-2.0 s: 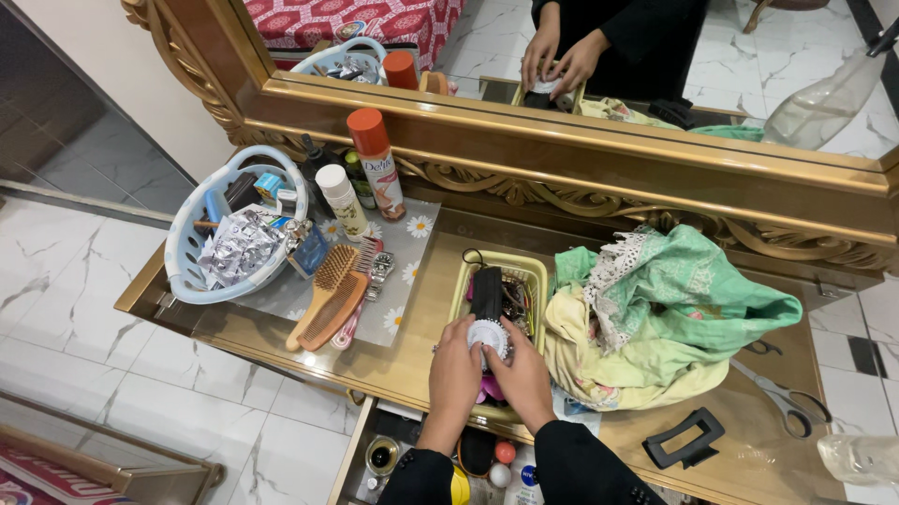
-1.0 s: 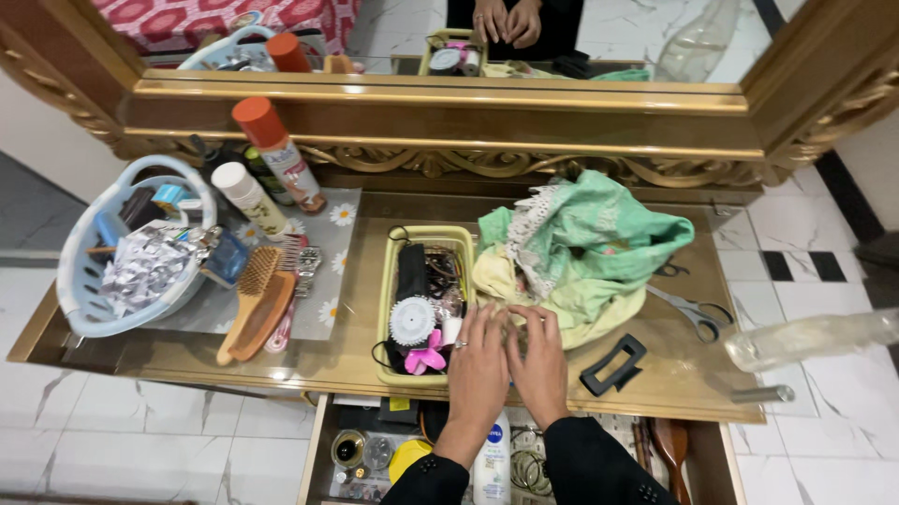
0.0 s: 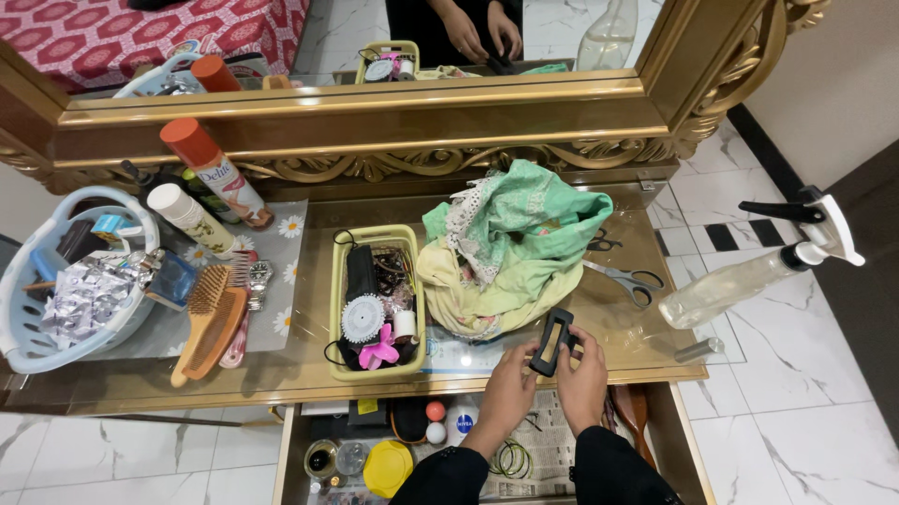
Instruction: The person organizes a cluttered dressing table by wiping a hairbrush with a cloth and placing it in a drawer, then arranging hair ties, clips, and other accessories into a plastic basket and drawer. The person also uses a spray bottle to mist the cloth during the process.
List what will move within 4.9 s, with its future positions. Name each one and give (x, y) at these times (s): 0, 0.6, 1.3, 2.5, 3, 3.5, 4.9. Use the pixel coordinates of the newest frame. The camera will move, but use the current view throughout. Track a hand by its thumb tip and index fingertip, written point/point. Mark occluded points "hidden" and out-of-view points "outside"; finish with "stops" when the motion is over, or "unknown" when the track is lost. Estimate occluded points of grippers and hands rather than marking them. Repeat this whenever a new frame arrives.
black rectangular hair claw clip: (552, 342) (473, 312) (396, 279) (389, 272) stops
left hand: (536, 375)/(536, 343) (482, 353)/(457, 314) (402, 329)/(382, 284) (342, 312)/(331, 285) (329, 323)/(321, 306) (419, 323)/(398, 298) (411, 319)/(403, 298)
right hand: (562, 345)/(573, 328) (489, 315)/(494, 296) (400, 275)/(413, 261) (407, 299)/(405, 263) (424, 300)/(435, 259) (460, 284)/(451, 251) (404, 290)/(414, 284)

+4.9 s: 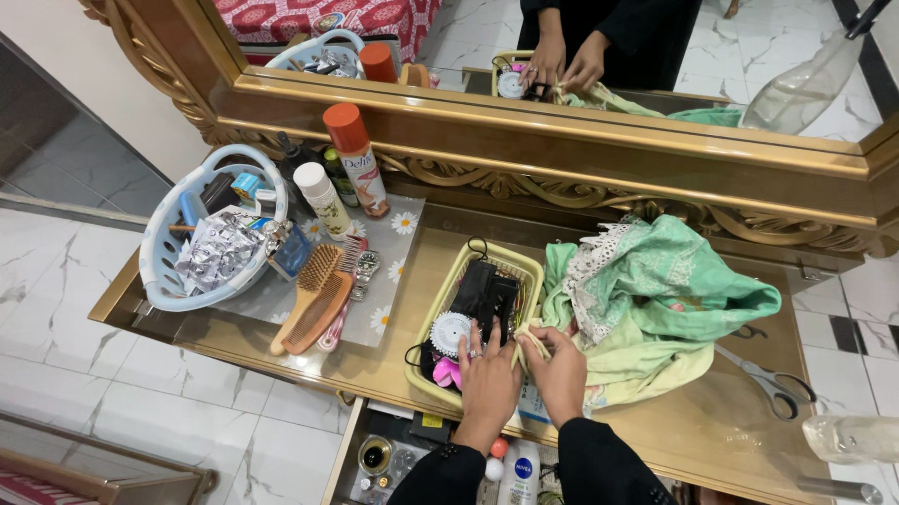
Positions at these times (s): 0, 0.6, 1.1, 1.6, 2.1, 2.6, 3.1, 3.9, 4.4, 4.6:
green and yellow cloth with lace trim: (646, 311) (642, 315) (647, 325) (679, 334) (699, 346) (683, 342) (744, 366) (787, 370) (775, 360) (768, 357)
clear spray bottle: (857, 439) (857, 439) (857, 439) (857, 439) (857, 439) (857, 439) outside outside outside outside
left hand: (517, 368)/(512, 341) (523, 365)/(509, 337) (578, 374)/(551, 342) (642, 397)/(627, 386) (715, 411)/(671, 379) (762, 390)/(753, 371) (873, 413)/(807, 350) (769, 357)/(771, 337) (766, 353)/(762, 338) (758, 351)/(757, 339)
right hand: (522, 338)/(532, 333) (567, 325)/(559, 323) (671, 368)/(657, 354) (746, 409)/(762, 389) (762, 430)/(762, 413) outside outside outside outside outside

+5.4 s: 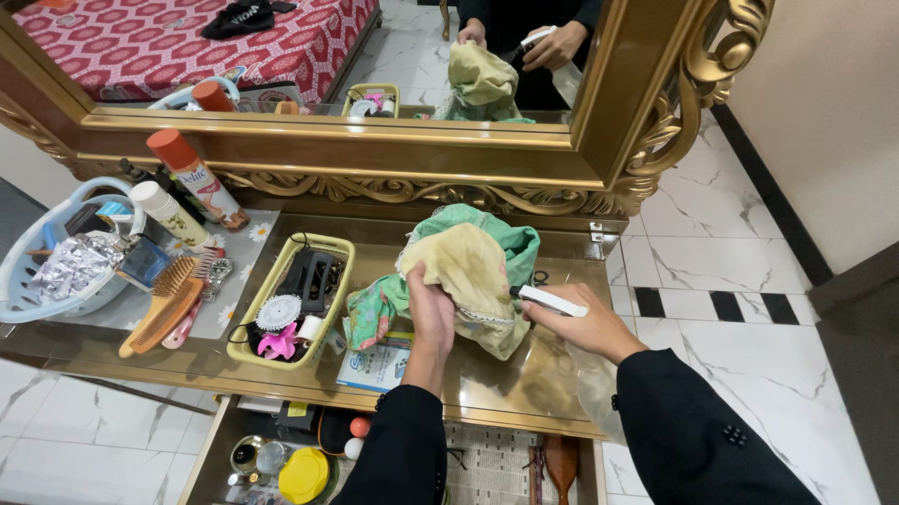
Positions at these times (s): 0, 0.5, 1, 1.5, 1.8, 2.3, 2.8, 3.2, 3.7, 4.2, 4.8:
green and yellow cloth with lace trim: (458, 274) (466, 279) (465, 291) (461, 300) (451, 302) (415, 302) (395, 295) (414, 279) (403, 286) (399, 277) (400, 277)
clear spray bottle: (593, 365) (578, 338) (570, 323) stops
left hand: (418, 263)/(439, 246) (437, 277)/(456, 260) (430, 298)/(452, 284) (464, 333)/(452, 311) (444, 353)/(427, 327) (371, 334)/(361, 325) (304, 346)/(295, 324) (294, 336)/(291, 324) (296, 338)/(298, 319) (295, 331)/(292, 316) (293, 328)/(294, 317)
right hand: (523, 306)/(527, 318) (554, 265)/(543, 265) (578, 269)/(596, 239) (567, 356)/(602, 348) (459, 373)/(483, 349) (422, 317)/(428, 308) (347, 322)/(353, 295) (352, 291)/(337, 269) (330, 341)/(297, 310) (322, 305)/(307, 297) (315, 319)/(299, 313)

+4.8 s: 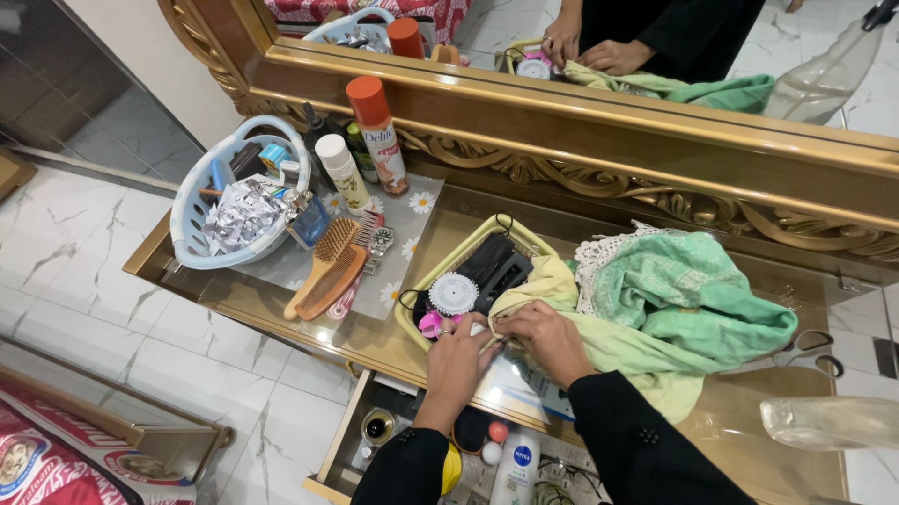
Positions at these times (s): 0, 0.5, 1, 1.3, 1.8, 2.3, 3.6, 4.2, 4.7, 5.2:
yellow plastic basket: (476, 283) (472, 281) (472, 275) (472, 280) (473, 282) (473, 277) (475, 270) (473, 269) (478, 264) (481, 253)
green and yellow cloth with lace trim: (646, 317) (650, 313) (657, 310) (658, 312) (655, 308) (663, 303) (666, 281) (666, 292) (672, 289) (671, 300)
left hand: (497, 348)/(496, 333) (486, 350)/(490, 332) (474, 341)/(479, 323) (517, 324)/(510, 296) (520, 315)/(518, 305) (510, 316)/(514, 305) (506, 308)/(524, 294) (499, 312)/(522, 297) (489, 308)/(515, 303) (524, 322)/(531, 297)
right hand: (518, 339)/(502, 329) (528, 329)/(509, 313) (521, 321)/(527, 283) (544, 308)/(529, 279) (552, 316)/(529, 288) (564, 307)/(545, 282) (536, 236)/(538, 227) (544, 250)/(554, 244) (546, 234)/(555, 229) (551, 266)/(562, 268)

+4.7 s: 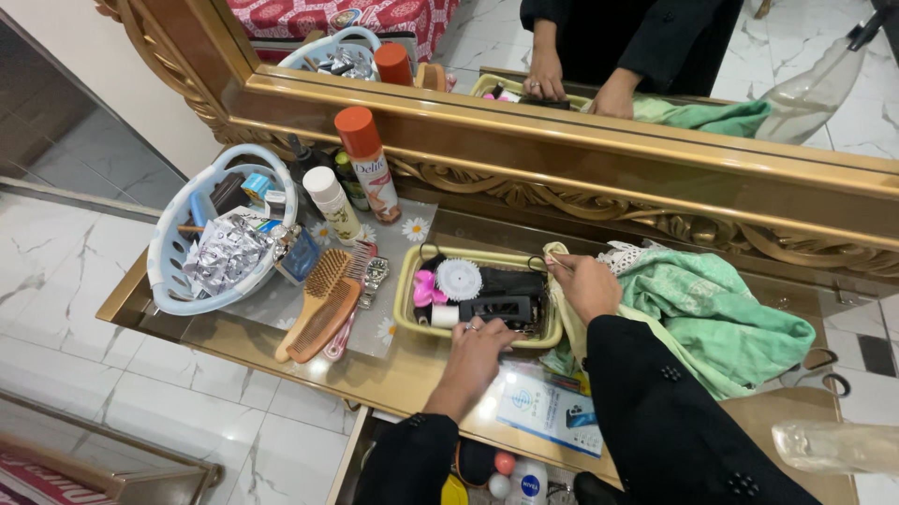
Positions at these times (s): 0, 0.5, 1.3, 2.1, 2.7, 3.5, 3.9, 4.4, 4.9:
yellow plastic basket: (478, 296) (480, 285) (489, 286) (493, 279) (492, 280) (494, 288) (491, 293) (487, 297) (474, 309)
green and yellow cloth with lace trim: (681, 317) (684, 331) (679, 324) (677, 309) (680, 328) (681, 338) (677, 344) (676, 324) (671, 326)
left hand: (494, 346)/(521, 338) (532, 360)/(537, 332) (519, 362)/(541, 341) (524, 353)/(533, 340) (523, 354)/(534, 343) (519, 371)/(528, 347) (530, 355)/(526, 326) (520, 371)/(519, 339) (509, 353)/(508, 319)
right hand: (547, 264)/(555, 257) (556, 300)/(567, 299) (536, 290)/(545, 280) (525, 265)/(537, 259) (544, 299)/(553, 300) (540, 310)/(552, 309) (532, 310)/(547, 303) (544, 259)/(558, 259) (538, 276)/(560, 261)

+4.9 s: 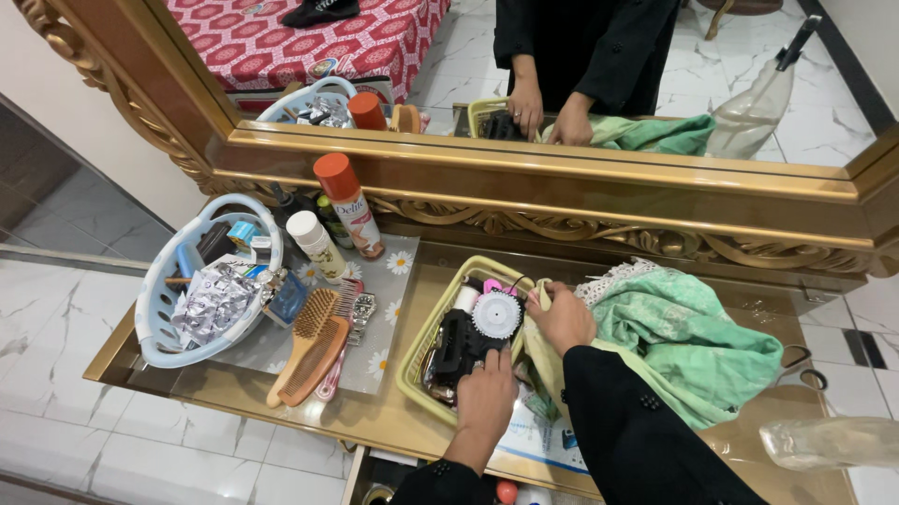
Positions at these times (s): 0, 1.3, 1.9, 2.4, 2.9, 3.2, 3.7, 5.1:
yellow plastic basket: (468, 341) (469, 345) (476, 351) (476, 359) (478, 337) (478, 330) (483, 337) (485, 321)
green and yellow cloth with lace trim: (660, 344) (665, 340) (679, 369) (681, 383) (678, 378) (659, 381) (653, 381) (647, 387)
left hand: (506, 383)/(502, 349) (507, 394)/(501, 371) (511, 401)/(504, 372) (438, 412)/(397, 385) (440, 390)/(419, 374) (459, 388)/(440, 379) (473, 402)/(444, 397) (505, 395)/(493, 384)
right hand: (527, 303)/(548, 287) (523, 295)/(519, 276) (571, 327)/(568, 315) (564, 363)/(573, 334) (558, 356)/(560, 334) (525, 389)/(519, 375) (535, 373)/(525, 361) (530, 380)/(531, 350)

